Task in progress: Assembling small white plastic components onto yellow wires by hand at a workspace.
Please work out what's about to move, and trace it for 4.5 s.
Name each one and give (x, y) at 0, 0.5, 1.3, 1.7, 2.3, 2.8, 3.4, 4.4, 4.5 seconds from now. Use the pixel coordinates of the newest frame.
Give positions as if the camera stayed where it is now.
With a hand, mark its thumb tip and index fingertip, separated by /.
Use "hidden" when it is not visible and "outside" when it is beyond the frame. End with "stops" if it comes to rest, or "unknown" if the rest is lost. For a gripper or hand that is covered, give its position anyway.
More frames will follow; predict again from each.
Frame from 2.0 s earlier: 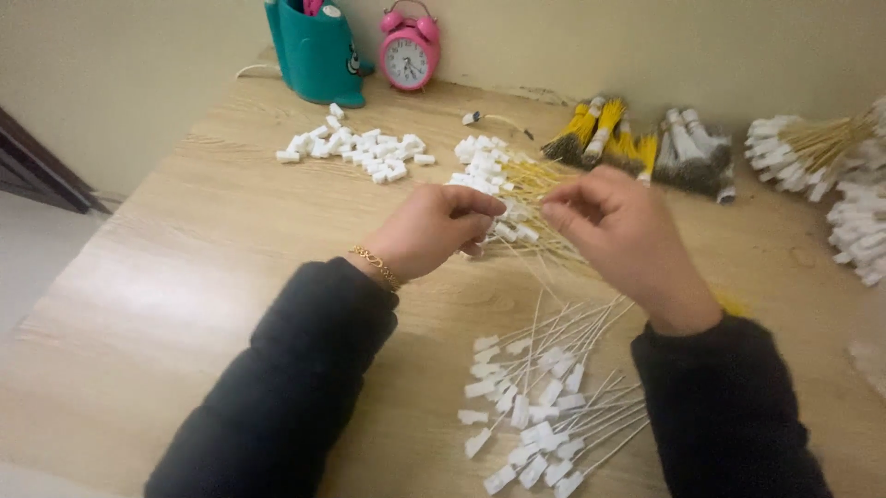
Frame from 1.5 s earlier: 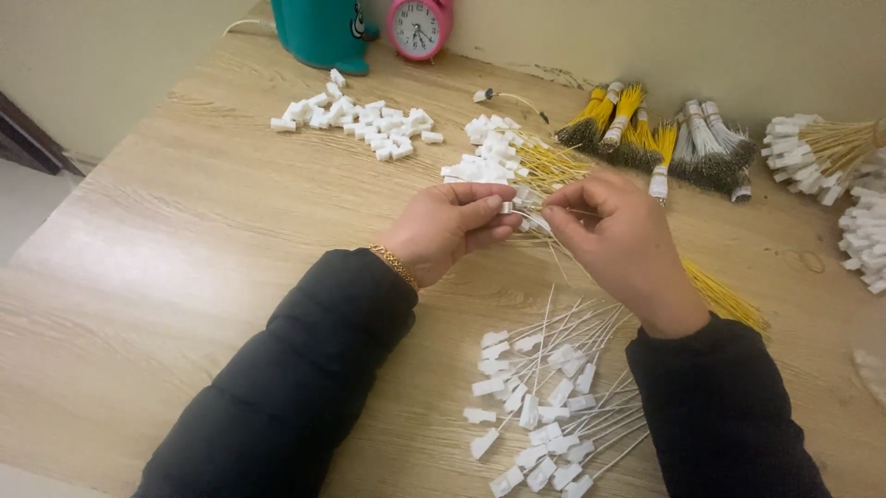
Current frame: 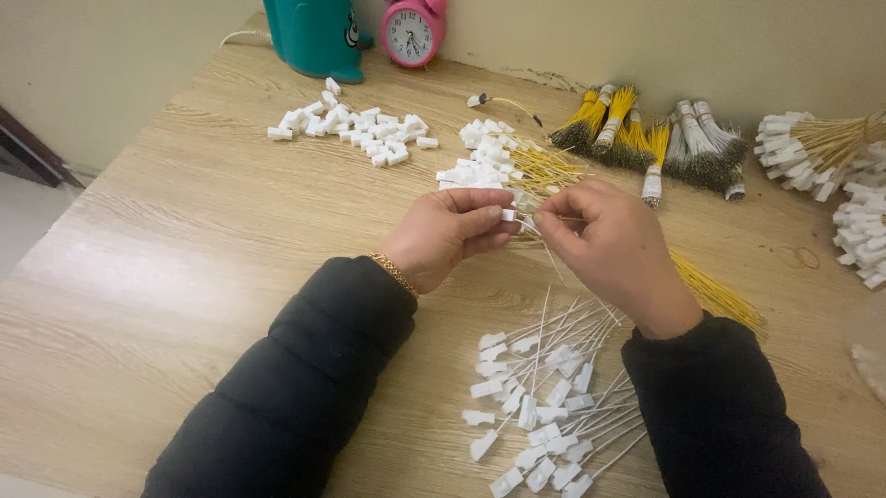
white connector with white wire: (508, 214) (507, 212) (515, 217) (515, 216) (534, 226) stops
white connector with white wire: hidden hidden hidden hidden hidden (504, 240) (495, 219) stops
small bunch of yellow wires: hidden hidden hidden hidden hidden hidden (687, 274) (722, 222) (722, 223)
left hand: (500, 214)/(510, 199) (500, 210)/(511, 198) (507, 214)/(517, 201) (506, 212)/(515, 200) (512, 225)/(523, 207) (528, 245)/(524, 242) (509, 226)/(521, 221) (506, 234)/(519, 228) (506, 234)/(519, 229)
right hand: (542, 216)/(544, 217) (545, 214)/(552, 219) (534, 214)/(537, 217) (531, 212)/(533, 218) (520, 329)/(523, 320) (540, 261)/(547, 260) (669, 269)/(682, 261) (717, 222)/(713, 232) (710, 218)/(713, 235)

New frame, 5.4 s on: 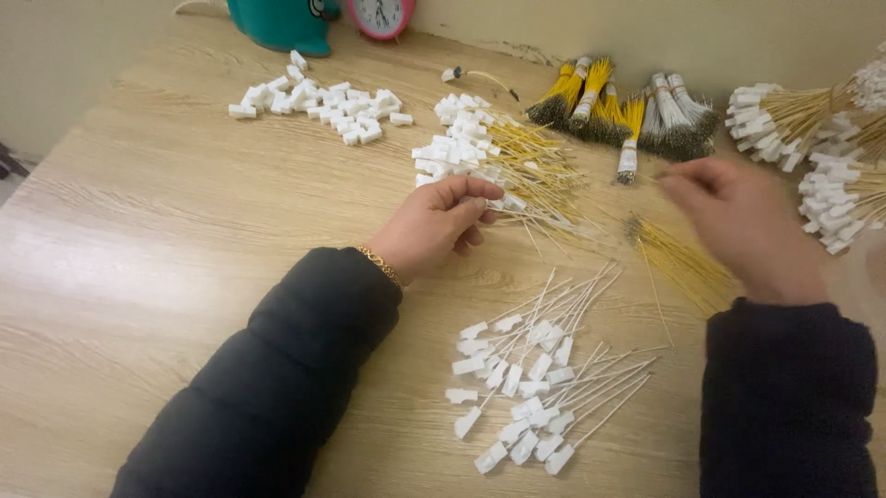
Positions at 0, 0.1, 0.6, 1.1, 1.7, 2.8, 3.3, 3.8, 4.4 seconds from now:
white connector with white wire: (478, 202) (485, 202) (494, 204) (470, 201) (468, 205) (463, 208) (486, 200) (489, 202) (504, 207)
small bunch of yellow wires: (681, 181) (633, 196) (538, 205) (535, 206) (534, 206) (545, 196) (547, 197) (549, 200) (540, 207)
left hand: (478, 204)/(499, 201) (480, 205)/(498, 198) (489, 204)/(496, 199) (494, 200)/(496, 196) (496, 202)/(497, 205) (492, 205)/(492, 207) (478, 193)/(496, 184) (489, 200)/(497, 187) (503, 215)/(501, 202)
right hand: (662, 179)/(657, 185) (607, 194)/(602, 200) (530, 206)/(525, 210) (524, 201)/(515, 214) (517, 201)/(516, 214) (523, 202)/(529, 218) (522, 210)/(526, 217) (527, 209)/(528, 215) (519, 213)/(520, 218)

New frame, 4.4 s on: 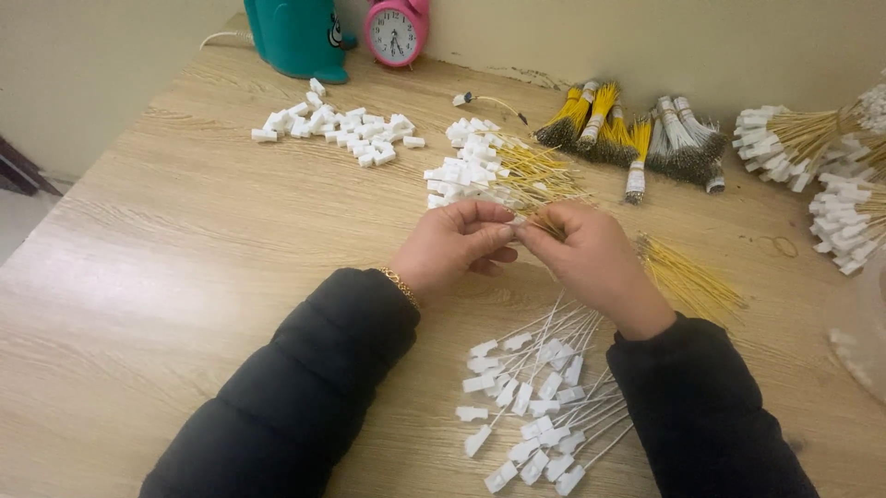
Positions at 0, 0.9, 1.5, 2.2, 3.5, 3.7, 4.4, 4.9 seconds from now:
small bunch of yellow wires: (547, 225) (545, 215) (619, 160) (555, 257) (537, 277) (539, 282) (610, 225) (552, 229)
white connector with white wire: (516, 342) (516, 342) (516, 342) (516, 342) (532, 368) (527, 367) (530, 275) (513, 229)
left hand: (511, 233)/(509, 221) (503, 219)/(511, 210) (502, 361)/(502, 331) (490, 346)/(493, 325) (511, 342)/(510, 319) (519, 345)/(517, 326) (538, 292)/(531, 269) (514, 229)/(523, 217)
right hand: (526, 231)/(527, 236) (535, 213)/(523, 228) (622, 164)/(605, 170) (542, 287)/(561, 279) (544, 303)/(526, 286) (543, 308)/(528, 296) (584, 248)/(589, 247) (546, 234)/(544, 253)

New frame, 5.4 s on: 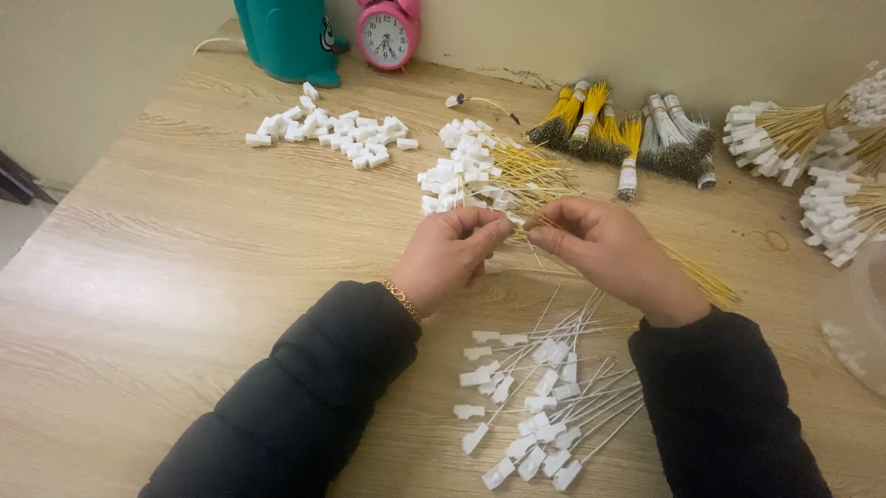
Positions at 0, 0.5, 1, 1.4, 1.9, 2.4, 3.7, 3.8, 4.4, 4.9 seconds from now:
small bunch of yellow wires: (548, 223) (565, 215) (564, 222) (562, 225) (558, 228) (545, 225) (542, 240) (539, 239) (539, 226) (544, 228)
white connector with white wire: (504, 225) (498, 223) (503, 231) (506, 232) (508, 234) (511, 234) (496, 286) stops
white connector with white wire: (486, 336) (486, 336) (486, 336) (486, 336) (486, 336) (486, 336) (515, 244) (514, 243) (504, 237) (505, 239)
left hand: (506, 224)/(509, 227) (490, 225)/(508, 210) (492, 230)/(509, 221) (496, 230)/(510, 221) (500, 231)/(511, 224) (503, 231)/(512, 225) (491, 242)/(516, 226) (510, 268)/(523, 236) (502, 224)/(505, 217) (503, 220)/(504, 223)
right hand: (532, 231)/(528, 232) (550, 227)/(550, 231) (547, 229)/(548, 243) (545, 239)/(542, 245) (536, 239)/(532, 243) (530, 231)/(526, 234) (529, 255)/(525, 254) (532, 254)/(526, 250) (539, 225)/(527, 230) (523, 232)/(521, 222)

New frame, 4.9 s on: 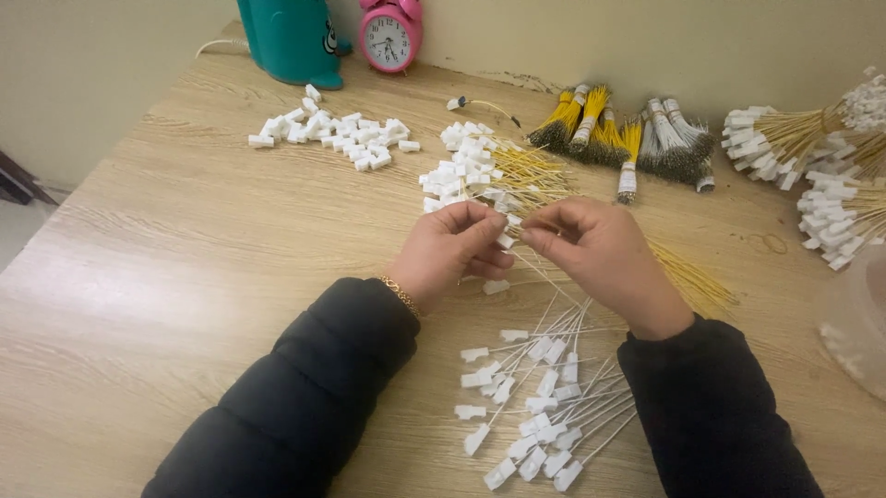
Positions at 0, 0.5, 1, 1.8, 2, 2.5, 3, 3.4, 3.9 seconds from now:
small bunch of yellow wires: (544, 230) (561, 220) (556, 225) (551, 230) (549, 230) (541, 268) (528, 285) (541, 247) (544, 226)
white connector with white wire: (505, 241) (497, 223) (499, 225) (507, 229) (507, 229) (496, 253) (496, 253) hidden hidden
white connector with white wire: (514, 335) (514, 335) (514, 335) (514, 335) (514, 335) (514, 335) (506, 299) (517, 246) (504, 233)
left hand: (503, 222)/(505, 225) (485, 210)/(493, 207) (490, 213)/(492, 212) (497, 219)/(500, 217) (499, 220)/(500, 218) (473, 204)/(472, 199) (486, 217)/(492, 199) (525, 263)/(528, 237) (502, 221)/(505, 201)
right hand: (523, 234)/(522, 224) (540, 229)/(538, 236) (536, 228)/(535, 232) (525, 232)/(527, 232) (525, 228)/(526, 229) (542, 289)/(519, 281) (510, 308)/(513, 308) (527, 256)/(526, 252) (542, 225)/(536, 244)

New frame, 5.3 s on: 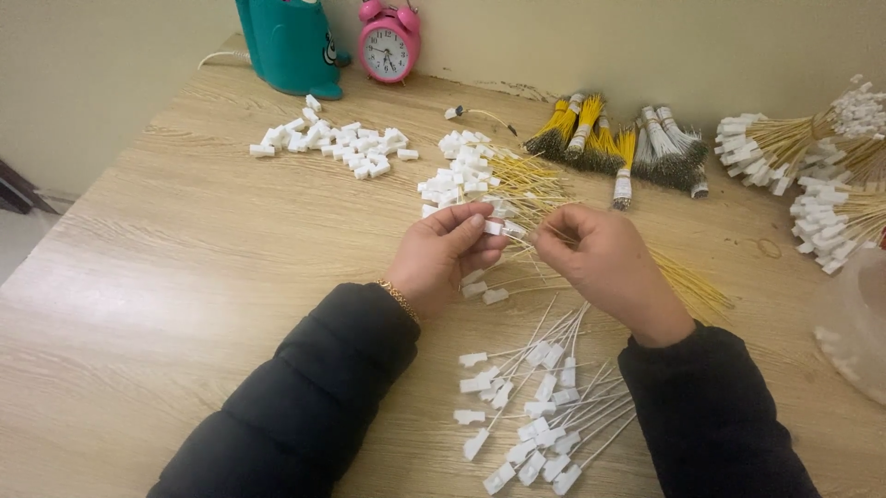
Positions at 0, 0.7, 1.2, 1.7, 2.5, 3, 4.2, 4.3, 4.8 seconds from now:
small bunch of yellow wires: (558, 234) (554, 237) (556, 238) (551, 237) (546, 241) (557, 212) (545, 244) (544, 227) (552, 237)
white connector with white wire: (493, 227) (496, 230) (497, 229) (501, 233) (503, 234) (493, 263) hidden hidden hidden
white connector with white wire: (472, 360) (472, 360) (472, 360) (472, 360) (472, 360) (472, 360) (503, 239) (492, 230) (503, 229)
left hand: (481, 219)/(489, 209) (486, 220)/(493, 213) (486, 222)/(492, 213) (491, 225)/(496, 216) (492, 227)/(496, 221) (471, 214)/(472, 206) (510, 243)/(511, 234) (504, 235)/(503, 222) (488, 224)/(499, 210)
right hand: (535, 237)/(537, 239) (533, 240)/(532, 245) (534, 240)/(533, 245) (527, 239)/(532, 248) (522, 239)/(525, 246) (558, 204)/(545, 216) (526, 252)/(525, 246) (540, 230)/(533, 227) (536, 235)/(531, 237)

